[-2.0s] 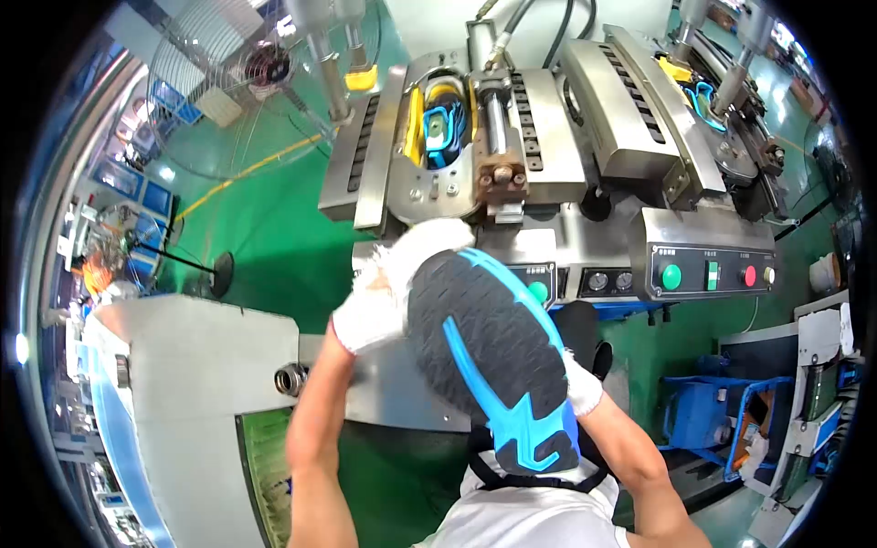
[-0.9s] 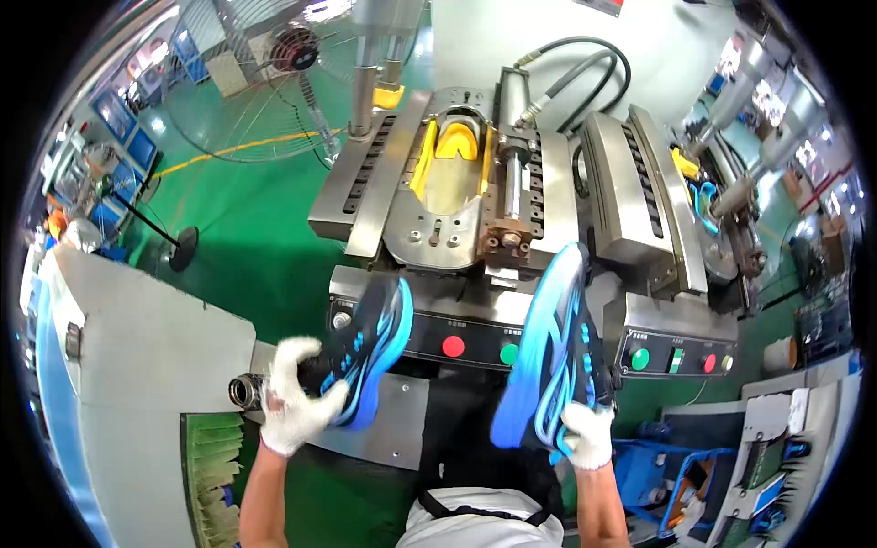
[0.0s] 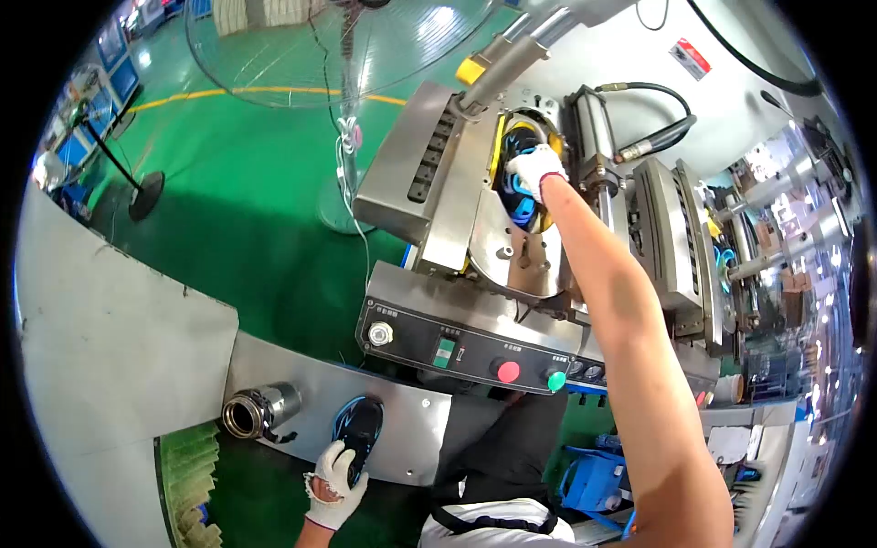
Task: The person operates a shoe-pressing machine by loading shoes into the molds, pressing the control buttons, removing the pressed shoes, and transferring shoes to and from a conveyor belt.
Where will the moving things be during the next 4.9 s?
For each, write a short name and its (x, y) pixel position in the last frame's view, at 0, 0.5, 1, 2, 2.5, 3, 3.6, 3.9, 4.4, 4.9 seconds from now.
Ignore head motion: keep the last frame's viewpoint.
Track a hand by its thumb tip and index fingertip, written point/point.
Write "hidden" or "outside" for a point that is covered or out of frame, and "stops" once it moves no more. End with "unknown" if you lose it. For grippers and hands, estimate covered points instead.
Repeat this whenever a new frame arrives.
black and blue sneaker: (522, 178) (568, 167) stops
black and blue sneaker: (355, 436) (376, 461) (555, 503) (739, 478) hidden hidden hidden hidden hidden (744, 478)
black and blue sneaker: hidden hidden hidden hidden hidden outside outside outside (367, 525) (638, 499)
left hand: (364, 477)/(351, 456) (384, 482)/(369, 456) (529, 471)/(523, 471) (611, 489)/(625, 474) (474, 457)/(461, 440) outside outside outside (342, 525)/(335, 517) (659, 482)/(689, 460)
right hand: (514, 166)/(525, 167) (524, 402)/(566, 350) (540, 526)/(562, 464) (740, 470)/(731, 480) (656, 466)/(659, 465) (581, 439)/(595, 417) (618, 442)/(629, 428) (601, 456)/(610, 440) (488, 529)/(485, 493) (615, 504)/(617, 469)

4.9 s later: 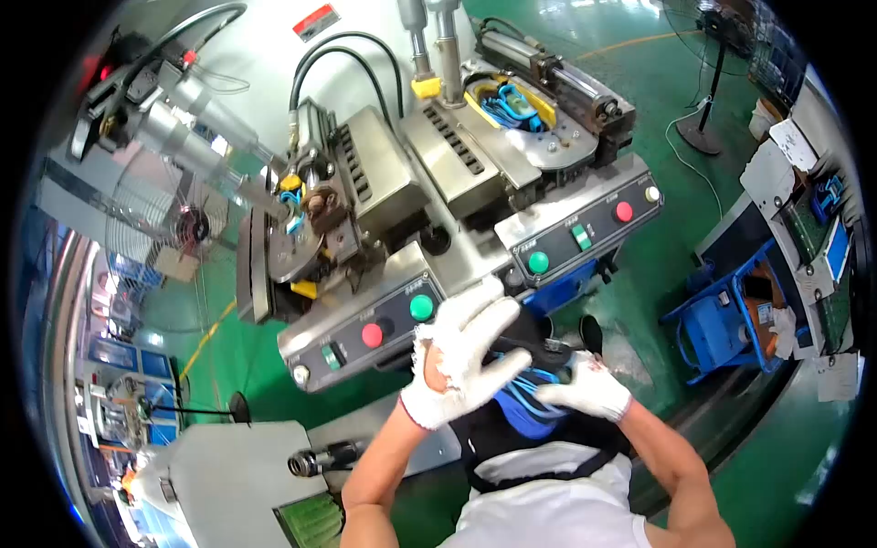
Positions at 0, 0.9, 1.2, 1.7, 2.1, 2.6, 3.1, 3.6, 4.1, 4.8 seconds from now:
black and blue sneaker: (510, 107) (520, 105) (537, 119) (494, 366) (482, 333) (493, 369) (600, 357) (844, 347) (852, 288) hidden
black and blue sneaker: (528, 384) (639, 308) (647, 280) (520, 84) (514, 109) (506, 82) stops
left hand: (514, 354)/(511, 308) (508, 72)/(505, 65) (497, 95)/(497, 80) (494, 394)/(512, 373) (479, 375)/(493, 358) (484, 390)/(499, 368) (587, 368)/(606, 341) (725, 451)/(755, 444) (599, 390)/(604, 368) (381, 504)/(375, 503)
right hand: (537, 397)/(536, 353) (647, 358)/(645, 355) (660, 334)/(669, 334) (524, 77)/(550, 74) (493, 113)/(511, 103) (489, 282)/(499, 230) (579, 443)/(628, 379) (828, 354)/(839, 366) (842, 280)/(846, 299) (551, 345)/(556, 318)

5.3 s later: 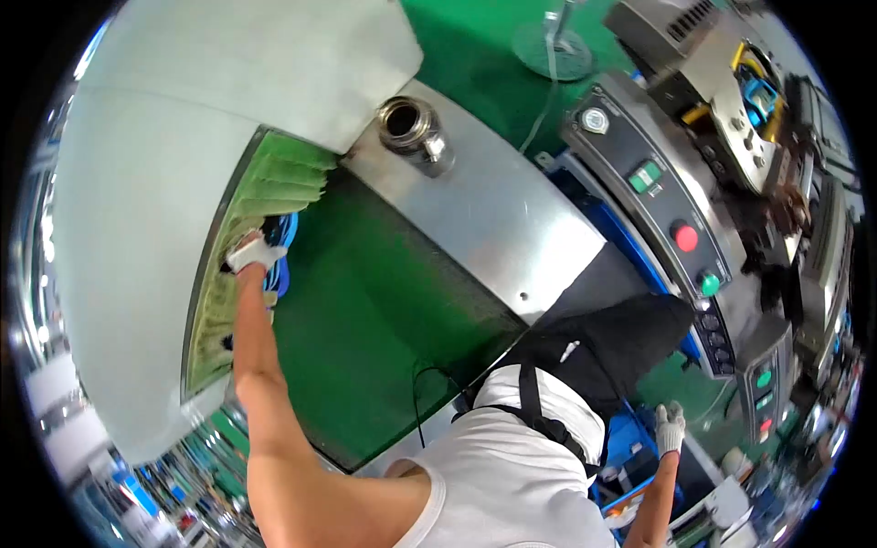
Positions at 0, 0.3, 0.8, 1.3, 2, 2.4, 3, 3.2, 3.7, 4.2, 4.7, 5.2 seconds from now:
black and blue sneaker: (758, 99) (758, 99) (758, 99) (756, 104) (810, 116) (511, 238) (494, 203) (507, 203) (545, 263) (686, 405) outside outside
black and blue sneaker: (278, 247) (342, 276) (658, 352) (735, 407) (736, 390) (808, 223) (751, 94) (753, 91) (828, 147) stops
left hand: (283, 249)/(257, 237) (343, 287)/(317, 267) (569, 312)/(597, 256) (758, 109)/(767, 73) unknown
right hand: (660, 408)/(674, 401) (676, 402)/(694, 393) (679, 325)/(650, 299) (704, 429)/(711, 399) (700, 427)/(707, 409) (803, 268)/(802, 252) (746, 83)/(752, 92) (740, 78)/(746, 89) (685, 266)/(709, 243) (613, 449)/(665, 390) (667, 533)/(668, 534) (708, 536)/(694, 540)

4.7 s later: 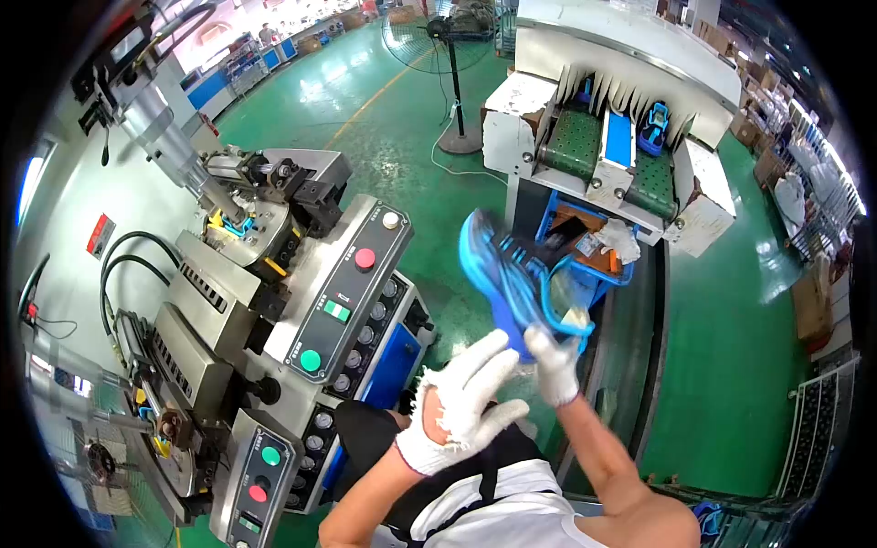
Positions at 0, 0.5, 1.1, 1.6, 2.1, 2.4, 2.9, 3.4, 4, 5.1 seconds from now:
black and blue sneaker: (521, 288) (576, 114) (576, 102) stops
black and blue sneaker: hidden hidden hidden hidden hidden hidden hidden outside outside (286, 501)
off-white towel: (619, 240) (619, 240) (525, 227) (726, 302) (686, 266) (689, 303) (553, 274) (289, 412) hidden (616, 241)
left hand: (515, 402)/(507, 352) (413, 436)/(391, 412) (410, 457)/(383, 435) (395, 490)/(369, 475) (401, 495)/(373, 480) (400, 498)/(373, 481) (380, 512)/(356, 503) outside outside (336, 494)/(330, 491)
right hand: (528, 330)/(538, 309) (557, 121)/(578, 131) (383, 264)/(393, 169) (270, 253)/(292, 99) (430, 262)/(469, 142) (419, 270)/(449, 156) (288, 309)/(294, 206) (266, 520)/(227, 492) (343, 501)/(315, 495) (366, 516)/(338, 496)

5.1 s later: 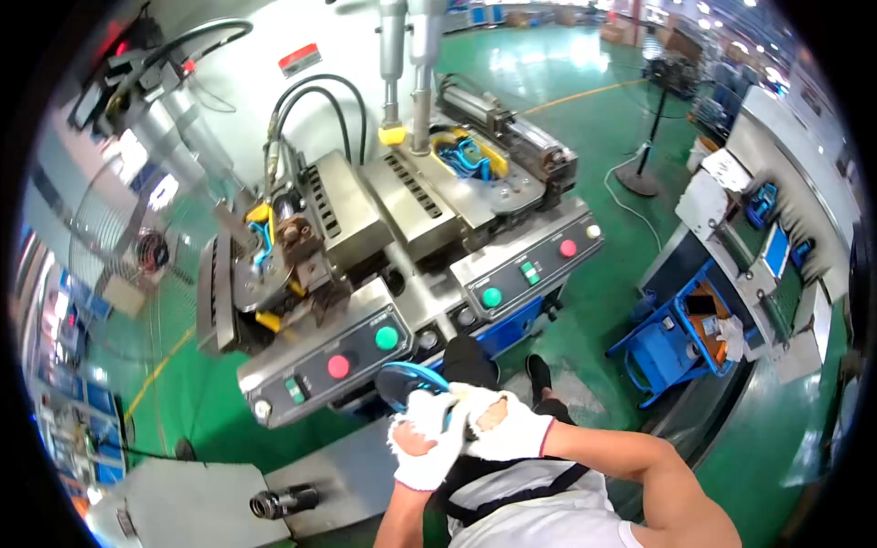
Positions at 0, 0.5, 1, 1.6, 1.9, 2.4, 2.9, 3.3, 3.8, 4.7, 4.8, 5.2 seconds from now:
black and blue sneaker: (465, 158) (465, 158) (470, 161) (509, 302) (458, 359) (441, 340) (446, 338) (452, 390) (677, 363) (803, 275) stops
black and blue sneaker: (415, 389) (606, 330) (600, 290) (587, 223) (484, 130) (469, 156) (460, 123) stops
left hand: (460, 408)/(456, 402) (488, 174)/(469, 149) (462, 133)/(461, 124) (476, 321)/(498, 304) (459, 402)/(472, 395) (442, 394)/(458, 387) (442, 405)/(457, 390) (455, 413)/(463, 396) (627, 383)/(655, 367) (589, 400)/(594, 380) (581, 398)/(584, 377) (501, 401)/(499, 388)
right hand: (460, 444)/(446, 412) (613, 368)/(601, 346) (605, 336)/(601, 315) (595, 263)/(596, 249) (490, 133)/(500, 135) (454, 152)/(469, 142) (443, 148)/(462, 127) (438, 296)/(449, 251) (585, 448)/(648, 383) (793, 284)/(802, 304) (791, 288)/(803, 304) (590, 344)/(598, 333)

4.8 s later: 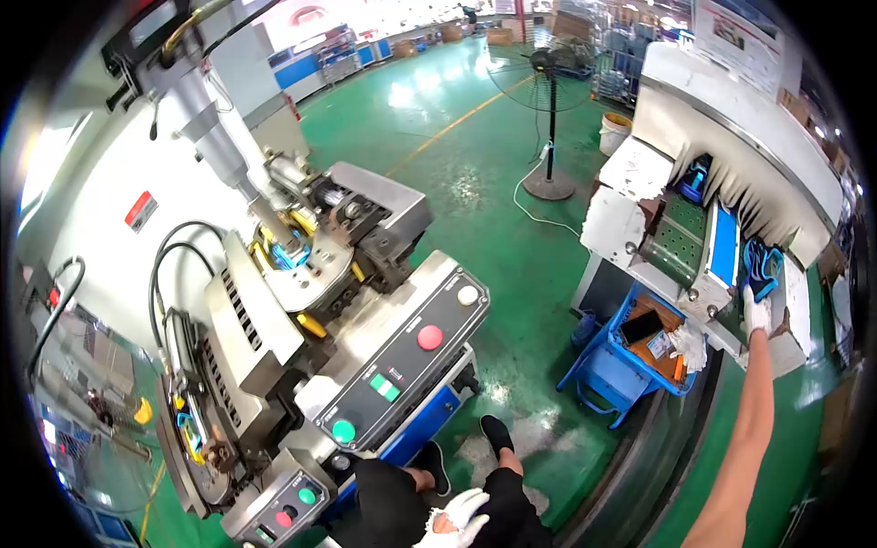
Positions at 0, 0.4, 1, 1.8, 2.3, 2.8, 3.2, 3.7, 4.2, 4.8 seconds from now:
black and blue sneaker: (761, 269) (757, 298) (757, 298) (757, 298) hidden hidden hidden hidden hidden hidden
black and blue sneaker: (180, 425) (180, 425) (180, 425) (180, 425) (180, 425) (192, 419) (167, 418) outside outside outside
black and blue sneaker: hidden hidden outside outside outside (401, 526) (394, 515) (211, 493) (192, 433) (155, 456)
left hand: (486, 520)/(486, 498) (403, 537)/(398, 525) outside unknown
right hand: (747, 283)/(766, 289) (490, 457)/(502, 436) (350, 524)/(339, 504) unknown

